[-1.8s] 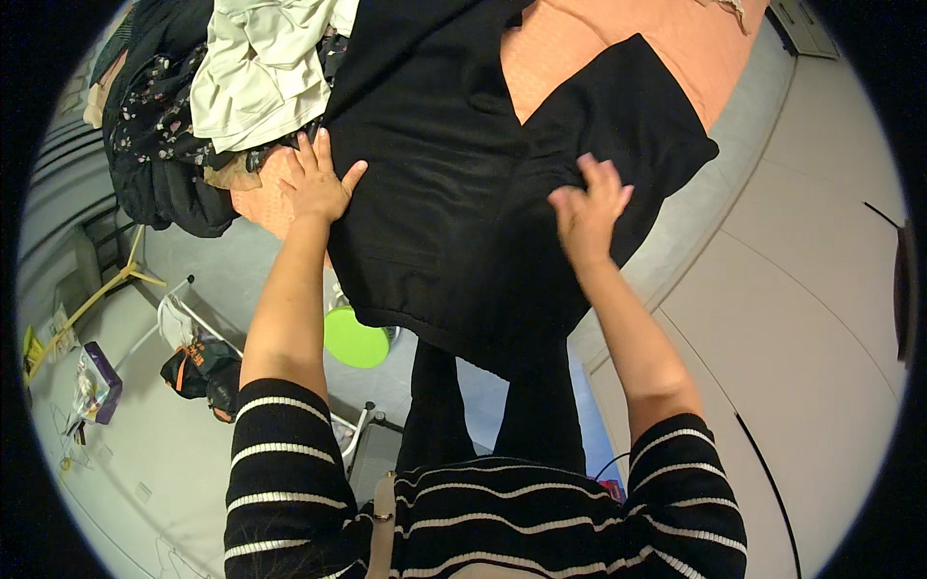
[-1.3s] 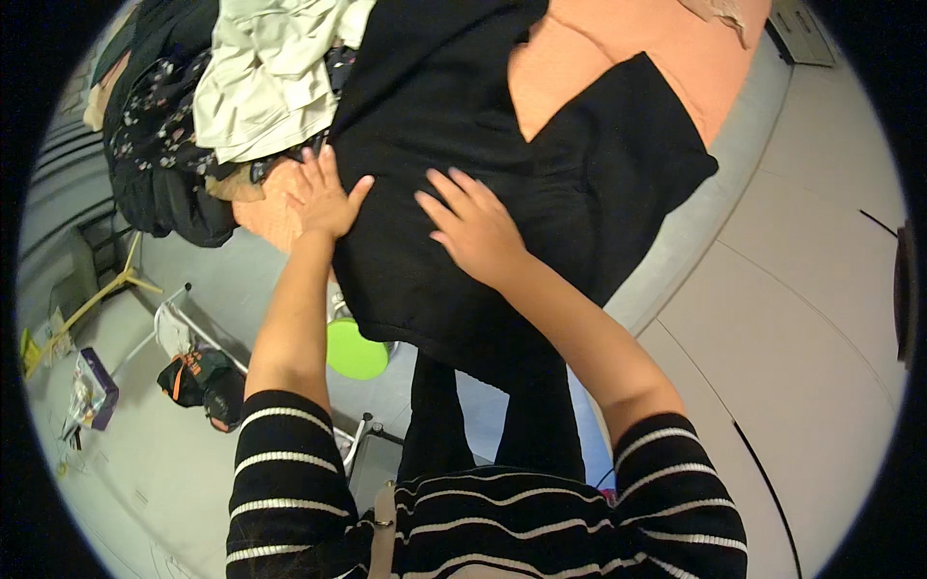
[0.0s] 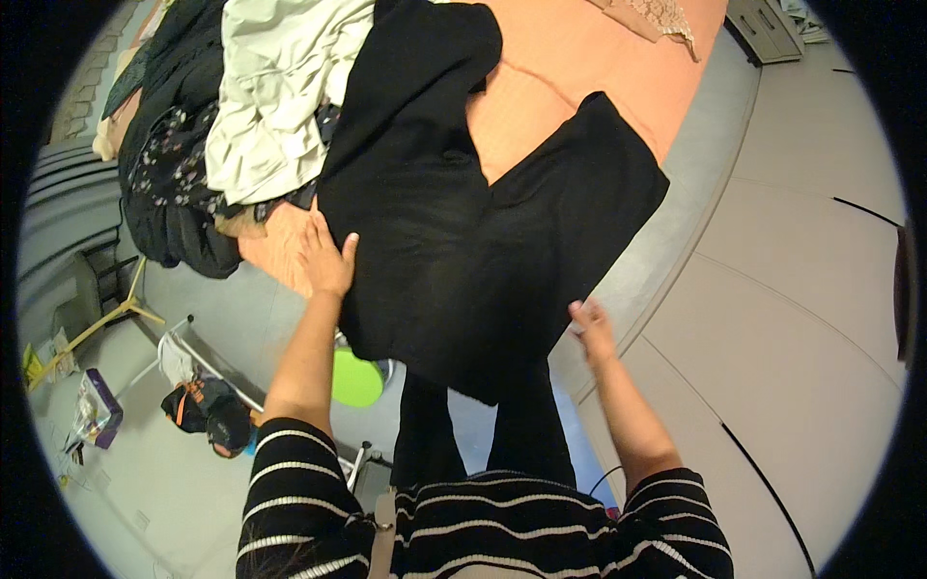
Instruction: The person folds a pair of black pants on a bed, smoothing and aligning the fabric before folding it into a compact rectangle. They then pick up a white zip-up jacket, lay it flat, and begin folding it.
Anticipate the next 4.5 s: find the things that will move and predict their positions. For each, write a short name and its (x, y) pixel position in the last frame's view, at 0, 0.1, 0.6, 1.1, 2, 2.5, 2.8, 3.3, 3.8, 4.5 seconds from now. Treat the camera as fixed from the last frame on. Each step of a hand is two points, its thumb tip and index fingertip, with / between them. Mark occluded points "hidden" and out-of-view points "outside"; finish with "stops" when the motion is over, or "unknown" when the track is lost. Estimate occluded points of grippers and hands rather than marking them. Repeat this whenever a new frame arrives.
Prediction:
black pants: (466, 243) (466, 243) (468, 261) (471, 377) (596, 439) hidden hidden hidden hidden (827, 505)
left hand: (352, 238)/(314, 216) (356, 272)/(320, 255) (349, 330)/(349, 305) (271, 436)/(277, 344) unknown
right hand: (578, 302)/(588, 294) (534, 337)/(539, 331) (550, 351)/(569, 330) (631, 393)/(631, 365) unknown

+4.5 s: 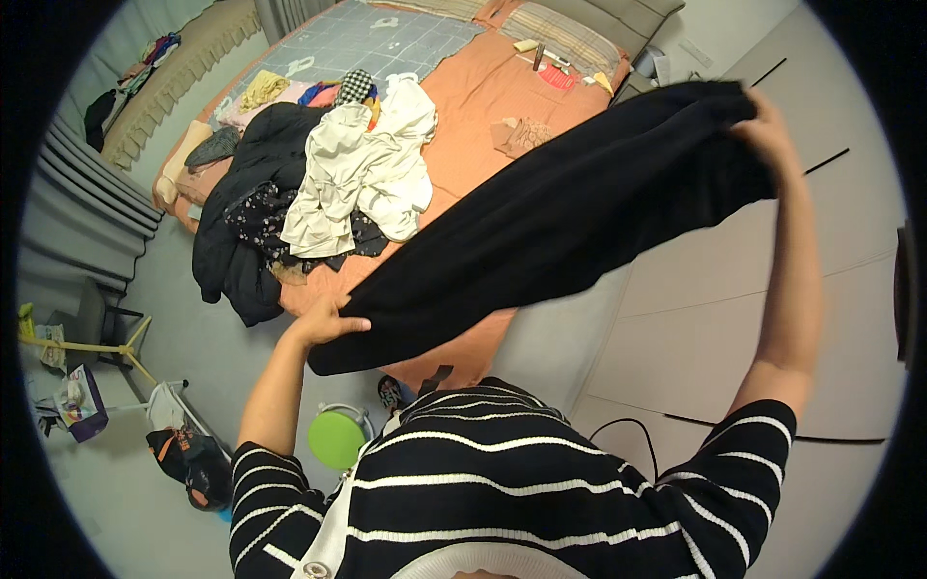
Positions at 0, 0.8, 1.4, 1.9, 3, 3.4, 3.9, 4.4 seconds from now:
black pants: (550, 224) (455, 227) (455, 244) (452, 251) (425, 255) (426, 270) (430, 276) (421, 264)
left hand: (365, 327)/(363, 314) (394, 273)/(392, 281) (385, 283)/(390, 289) (381, 289)/(386, 296) (370, 311)/(382, 308) (337, 359)/(326, 354) (359, 374)/(346, 368) (339, 356)/(335, 355)
right hand: (730, 123)/(731, 95) (481, 243)/(488, 234) (514, 235)/(512, 239) (454, 287)/(447, 302) (401, 323)/(391, 334) (417, 367)/(419, 372) (390, 355)/(389, 349) (377, 305)/(369, 289)

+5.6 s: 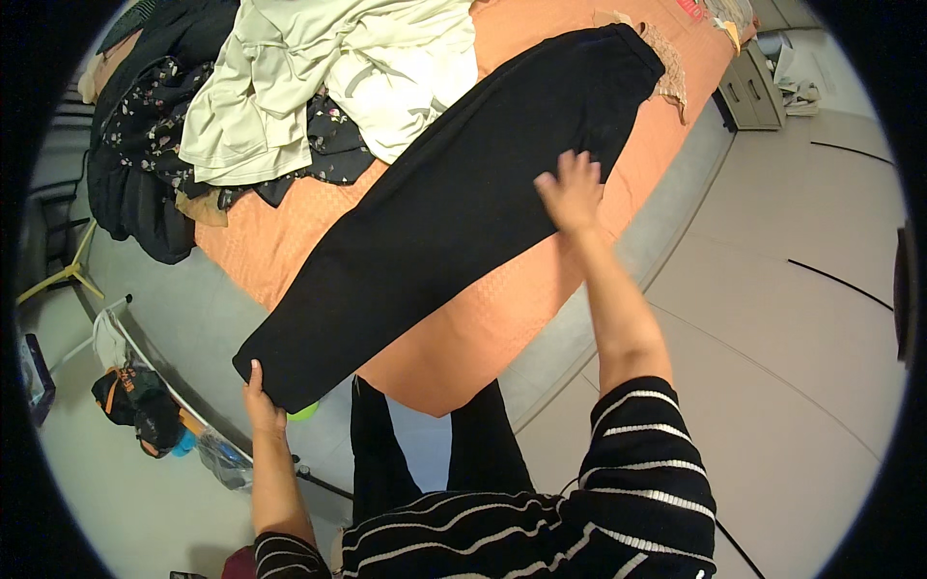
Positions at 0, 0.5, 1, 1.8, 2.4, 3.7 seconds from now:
black pants: (463, 203) (431, 225) (489, 180) (484, 166) (442, 208) (439, 202)
left hand: (255, 361)/(265, 354) (254, 395)/(262, 373) (349, 334)/(353, 292) (316, 250)/(317, 248) (263, 355)/(280, 347) (277, 341)/(277, 341)
right hand: (539, 188)/(559, 160) (352, 372)/(345, 319) (431, 280)/(469, 232) (426, 273)/(433, 244) (466, 217)/(485, 200) (414, 279)/(423, 291)

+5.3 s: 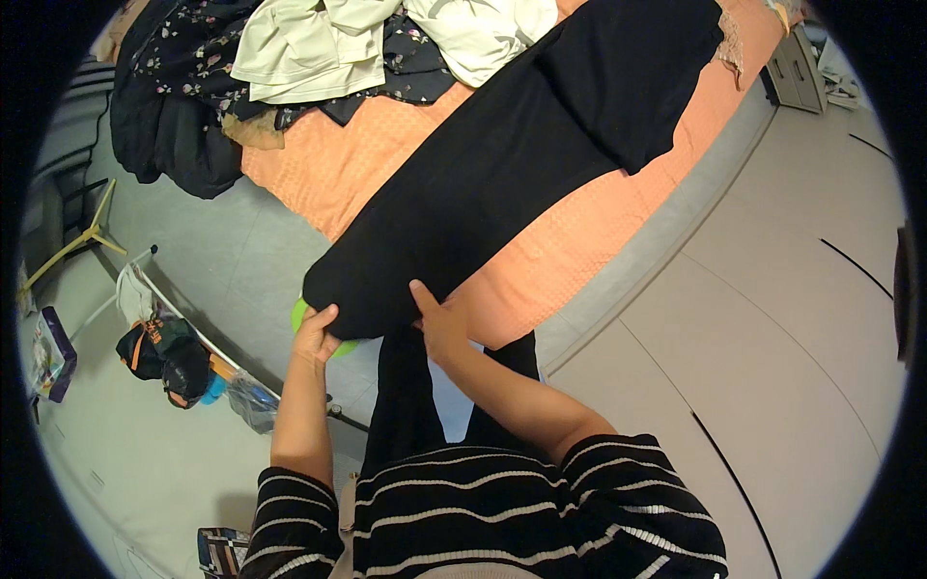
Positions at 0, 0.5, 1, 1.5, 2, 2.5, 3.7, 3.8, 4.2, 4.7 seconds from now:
black pants: (507, 152) (521, 138) (528, 133) (549, 122) (538, 122) (523, 135) (477, 165) (488, 161) (504, 150) (495, 154)
left hand: (332, 303)/(334, 281) (352, 255)/(325, 239) (391, 151)/(380, 154) (477, 102)/(460, 59) (428, 183)/(404, 145) (305, 231)/(354, 206) (325, 247)/(340, 236) (336, 252)/(353, 240) (353, 252)/(366, 238) (344, 246)/(373, 234)
right hand: (416, 282)/(430, 276) (437, 289)/(446, 302) (542, 184)/(555, 195) (562, 198)/(563, 205) (648, 69)/(656, 81) (497, 256)/(474, 241) (490, 212)/(501, 202) (517, 212)/(529, 208) (593, 166)/(597, 171) (449, 236)/(444, 240)

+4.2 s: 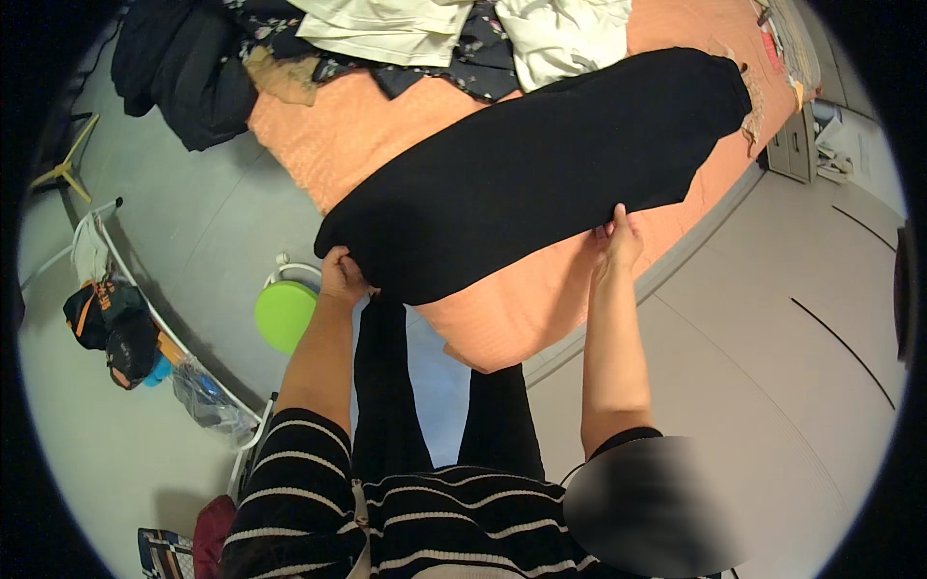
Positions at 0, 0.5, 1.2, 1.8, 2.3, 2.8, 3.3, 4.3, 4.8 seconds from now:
black pants: (536, 171) (530, 173) (503, 199) (615, 156) (619, 144) (621, 141) (556, 212) (528, 234) (552, 211)
left hand: (346, 246)/(362, 233) (341, 238)/(372, 231) (346, 312)/(334, 280) (523, 253)/(483, 189) (447, 199)/(448, 210) (491, 189)/(481, 182) (397, 354)/(372, 325) (383, 406)/(362, 371) (527, 275)/(510, 271)
right hand: (617, 205)/(618, 210) (473, 249)/(461, 251) (471, 277)/(478, 280) (546, 194)/(482, 194) (553, 178)/(555, 177) (575, 181)/(601, 150) (486, 323)/(486, 278) (426, 342)/(422, 290) (563, 261)/(506, 259)

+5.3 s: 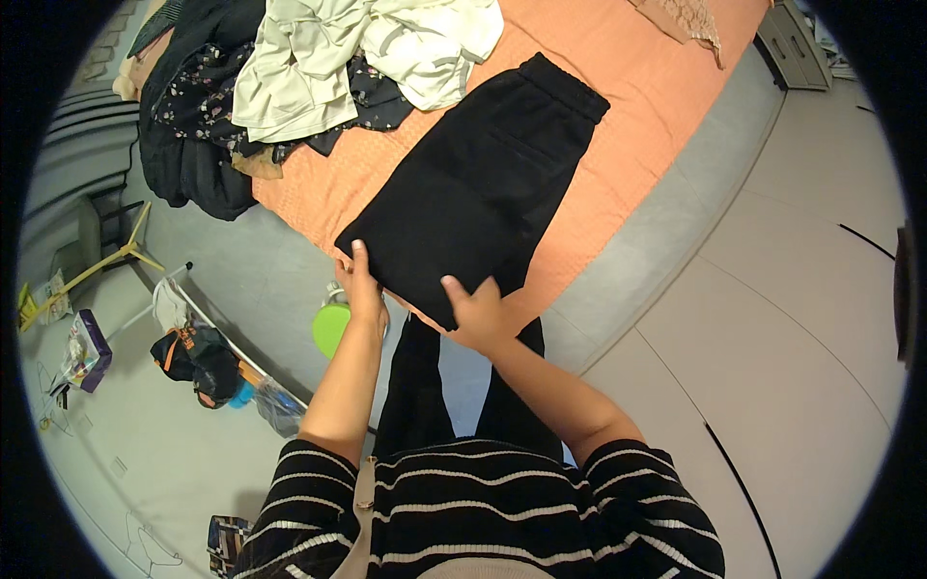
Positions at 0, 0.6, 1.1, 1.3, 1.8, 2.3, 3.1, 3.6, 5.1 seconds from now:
black pants: (478, 188) (440, 222) (434, 225) (415, 240) (369, 286) (389, 268) (459, 204) (465, 206) (464, 255)
left hand: (355, 244)/(346, 252) (309, 323)/(329, 310) (318, 317)/(335, 306) (299, 325)/(326, 317) unknown
right hand: (439, 278)/(457, 272) (393, 291)/(402, 275) (398, 285)/(419, 264) (329, 346)/(340, 328) (287, 428)/(301, 399) (341, 357)/(332, 321) (498, 230)/(494, 234) (558, 128)/(565, 131) (523, 248)/(554, 220)

